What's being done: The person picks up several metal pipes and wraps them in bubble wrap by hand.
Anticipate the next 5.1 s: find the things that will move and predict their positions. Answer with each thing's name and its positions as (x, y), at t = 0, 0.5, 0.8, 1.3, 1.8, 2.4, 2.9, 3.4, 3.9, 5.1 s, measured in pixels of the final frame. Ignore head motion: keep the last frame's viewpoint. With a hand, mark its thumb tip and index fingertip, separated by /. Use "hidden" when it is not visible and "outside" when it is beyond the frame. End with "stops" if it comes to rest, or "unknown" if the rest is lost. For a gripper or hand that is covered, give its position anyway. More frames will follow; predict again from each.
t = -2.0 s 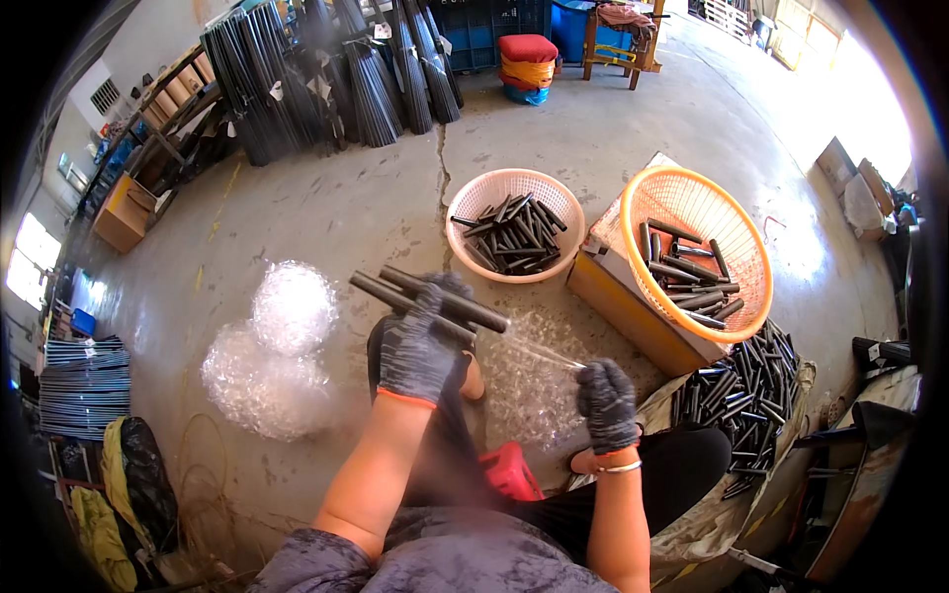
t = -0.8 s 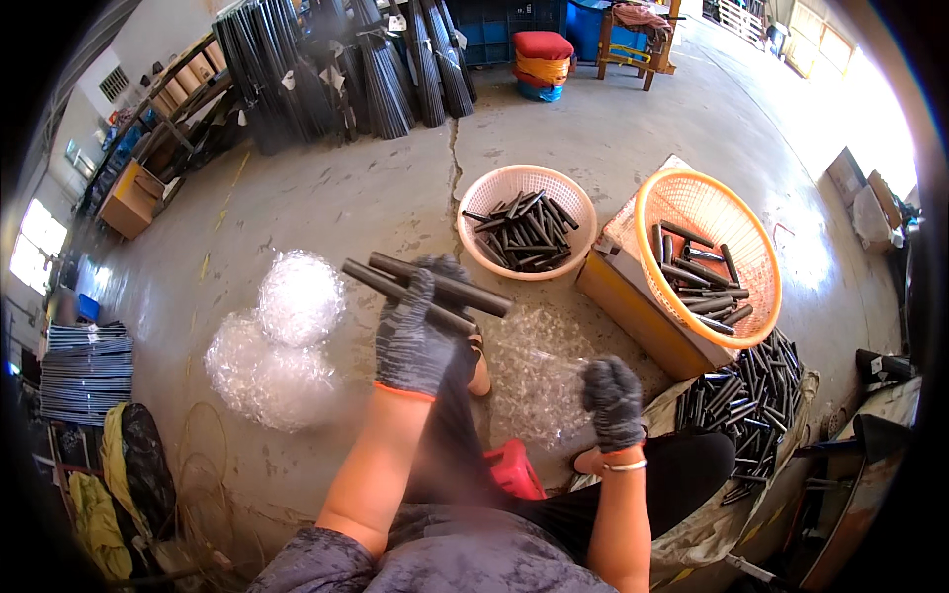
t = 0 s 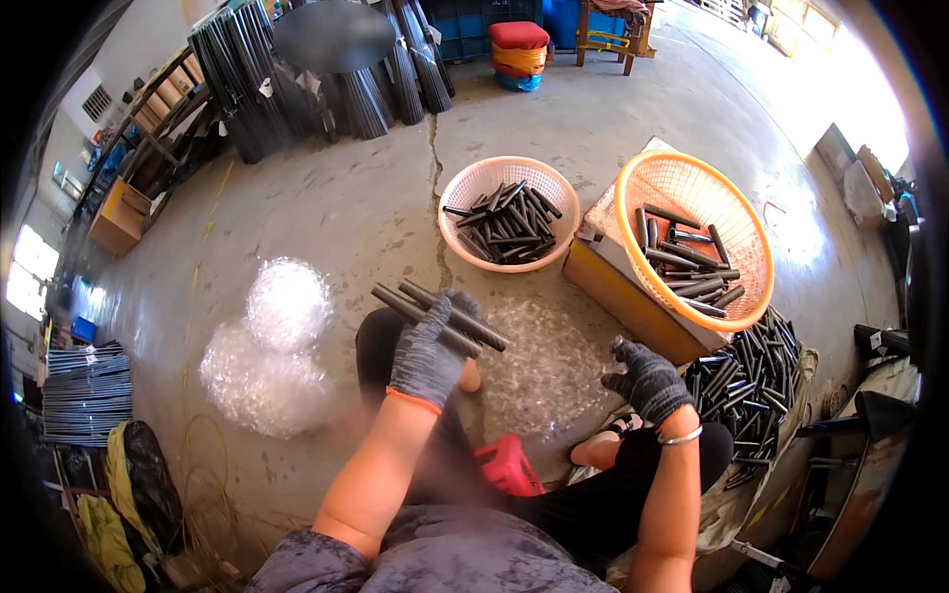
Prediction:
pair of dark metal pipes: (440, 317) (512, 336) (514, 324) hidden hidden hidden hidden hidden hidden hidden
pair of dark metal pipes: hidden hidden hidden hidden hidden hidden (664, 219) (674, 193) (641, 228) (591, 313)
left hand: (443, 306)/(450, 296) (518, 325)/(517, 322) (522, 312)/(523, 312) (500, 264)/(504, 268) (650, 202)/(644, 181) (651, 224)/(654, 209) (676, 233)/(675, 225) (675, 209)/(671, 195) (642, 228)/(644, 236) (593, 342)/(593, 335)
right hand: (608, 380)/(617, 351) (585, 383)/(583, 361) (606, 368)/(608, 350) (602, 364)/(603, 348) (588, 370)/(589, 361) (595, 364)/(590, 354) (601, 351)/(594, 342) (605, 347)/(600, 343) (611, 346)/(607, 342) (604, 337)/(614, 284)

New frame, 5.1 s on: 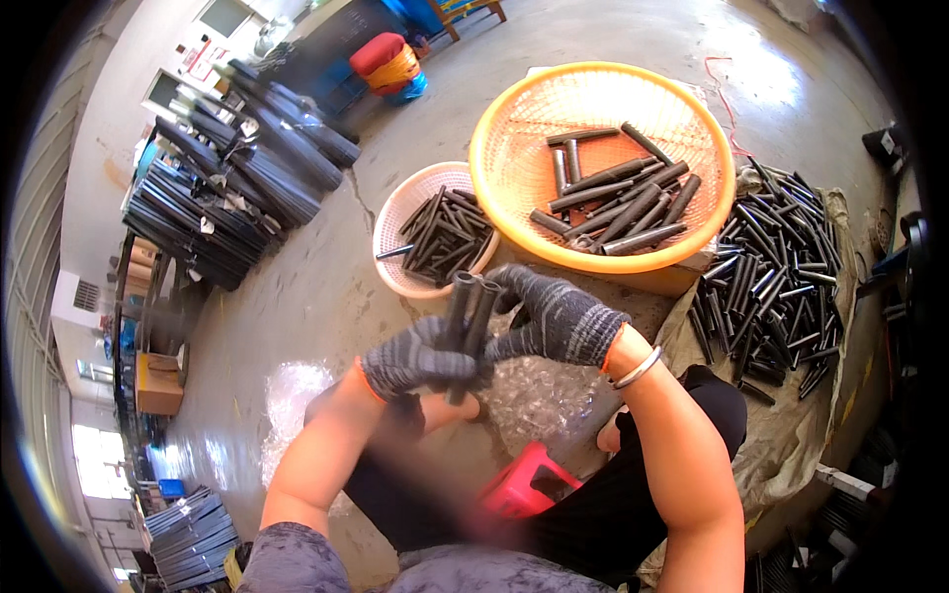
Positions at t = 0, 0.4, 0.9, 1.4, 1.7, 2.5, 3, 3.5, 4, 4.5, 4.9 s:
pair of dark metal pipes: (466, 337) (495, 409) (498, 414) (472, 413) (468, 420) (468, 442) (480, 435) (481, 420) (471, 416) (451, 410) (421, 419)
left hand: (472, 371)/(488, 353) (498, 431)/(521, 403) (506, 411)/(525, 389) (482, 420)/(501, 390) (474, 434)/(498, 392) (471, 449)/(491, 415) (494, 442)/(508, 418) (507, 442)/(504, 400) (488, 438)/(481, 378) (464, 436)/(457, 385) (433, 416)/(447, 394)
right hand: (492, 355)/(492, 283) (486, 378)/(465, 351) (518, 285)/(509, 292) (512, 389)/(498, 364) (505, 375)/(498, 359) (600, 219)/(577, 220) (498, 413)/(484, 383) (502, 394)/(489, 378) (519, 304)/(523, 302) (571, 360)/(560, 302) (589, 377)/(575, 299)

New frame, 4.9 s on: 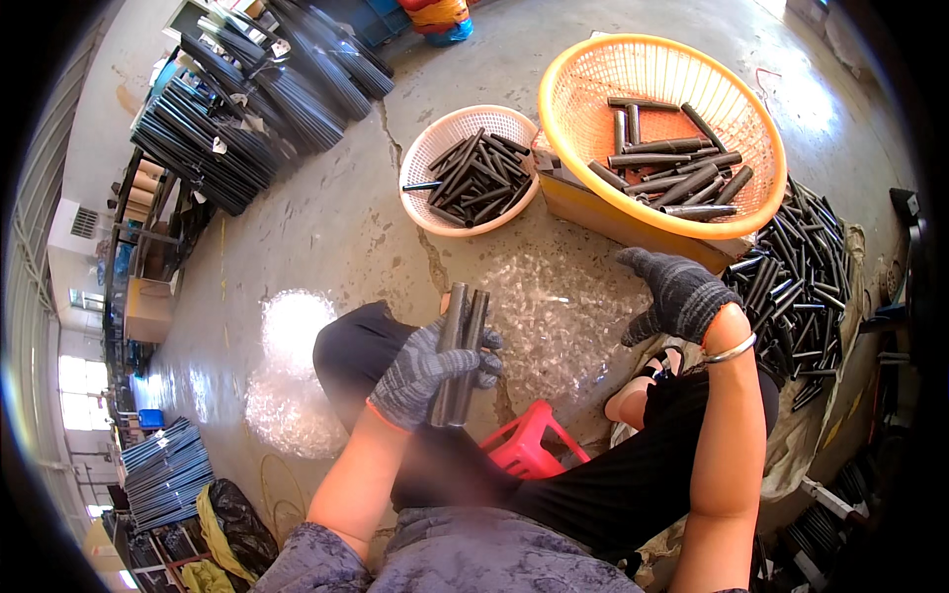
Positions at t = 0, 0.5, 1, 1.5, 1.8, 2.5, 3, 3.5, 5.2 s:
pair of dark metal pipes: (460, 356) (491, 346) (521, 351) (492, 384) (471, 385) (455, 379) (487, 393) (511, 385) (529, 359)
large orange plastic basket: (663, 136) (663, 136) (663, 136) (663, 136) (663, 136) (664, 131) (642, 122) stops
left hand: (479, 352)/(489, 331) (506, 375)/(497, 315) (533, 388)/(526, 311) (516, 382)/(517, 362) (491, 379)/(494, 359) (464, 362)/(467, 338) (502, 391)/(500, 360) (530, 380)/(534, 353) (558, 384)/(546, 344)
right hand: (634, 335)/(629, 254) (580, 312)/(577, 264) (558, 340)/(543, 312) (612, 319)/(608, 268) (630, 266)/(635, 250) (763, 213)/(756, 208) (666, 277)/(683, 256) (741, 223)/(746, 209) (560, 327)/(560, 317)

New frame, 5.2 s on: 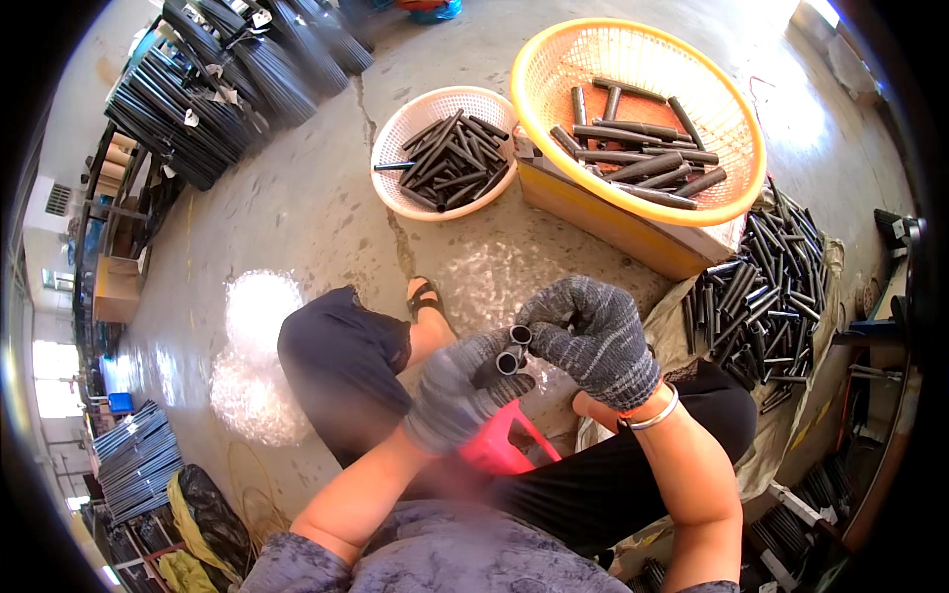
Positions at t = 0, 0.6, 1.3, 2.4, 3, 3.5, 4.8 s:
pair of dark metal pipes: (501, 363) (487, 373) (494, 375) (496, 405) (454, 407) (459, 404) (461, 403)
left hand: (531, 390)/(519, 348) (507, 396)/(513, 355) (506, 394)/(511, 360) (502, 424)/(523, 387) (469, 417)/(490, 383) (466, 418)/(486, 388) (474, 399)/(501, 372)
right hand: (535, 331)/(536, 321) (539, 357)/(529, 332) (539, 357)/(534, 338) (557, 309)/(563, 298) (616, 240)/(618, 236) (698, 247)/(700, 247) (541, 344)/(549, 268)

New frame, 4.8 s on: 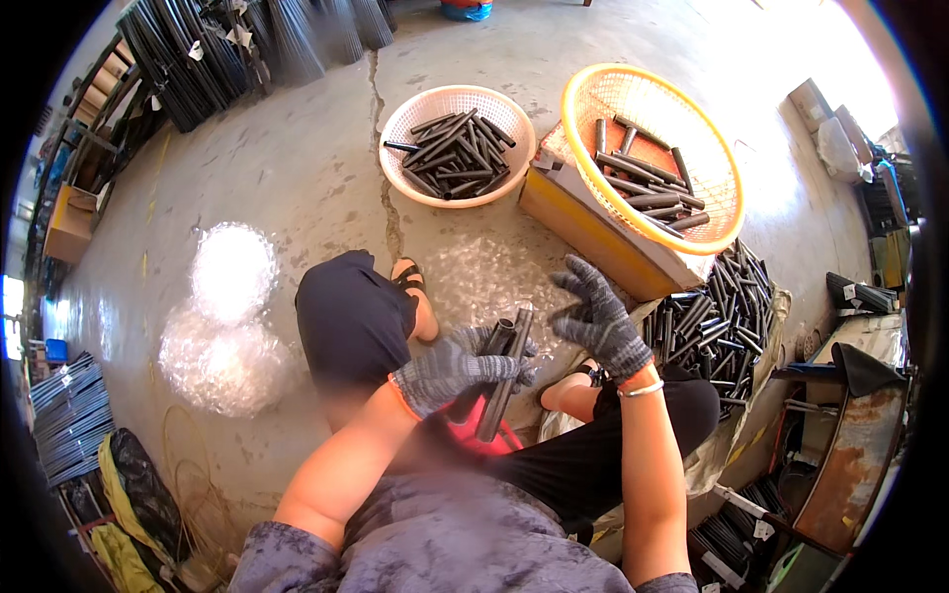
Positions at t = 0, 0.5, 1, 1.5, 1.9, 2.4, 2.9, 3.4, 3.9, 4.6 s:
pair of dark metal pipes: (497, 371) (482, 393) (492, 399) (470, 379) (431, 373) (442, 367) (452, 381) (444, 375) (446, 373) (450, 369)
clear plastic film strip: hidden (524, 344) (590, 315) (532, 310) (541, 299) hidden hidden hidden hidden hidden
left hand: (517, 366)/(532, 346) (510, 387)/(523, 386) (511, 406)/(530, 384) (475, 384)/(494, 336) (459, 361)/(470, 322) (477, 356)/(480, 305) (473, 358)/(490, 313) (466, 333)/(485, 319) (465, 339)/(483, 320) (467, 344)/(488, 325)
right hand: (562, 327)/(571, 266) (524, 364)/(514, 347) (633, 275)/(628, 272) (552, 304)/(555, 303) (606, 292)/(607, 280) (564, 289)/(580, 241) (493, 316)/(488, 316) (539, 282)/(536, 259) (557, 317)/(565, 316) (546, 335)/(553, 337)

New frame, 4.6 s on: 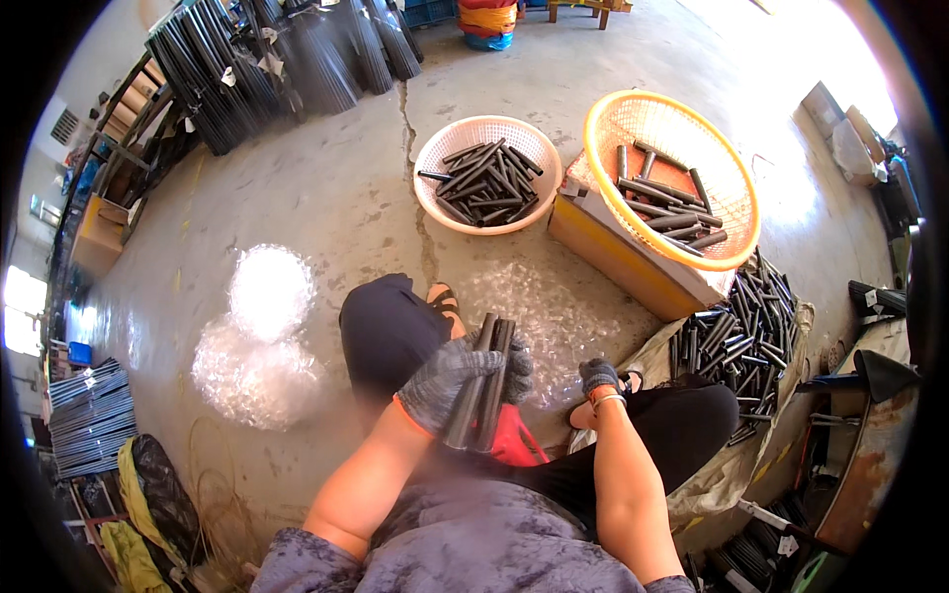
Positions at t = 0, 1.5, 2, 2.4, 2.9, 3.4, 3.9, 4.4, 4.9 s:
pair of dark metal pipes: (482, 381) (469, 364) (479, 359) (481, 364) (477, 358) (490, 357) (485, 353) (476, 347) (475, 342)
right hand: (571, 355)/(578, 358) (551, 338)/(557, 329) (551, 361)/(558, 366) (515, 338)/(506, 307) (574, 339)/(580, 333) (560, 354)/(564, 355) (512, 355)/(500, 332) (554, 316)/(551, 307) (570, 360)/(576, 365)

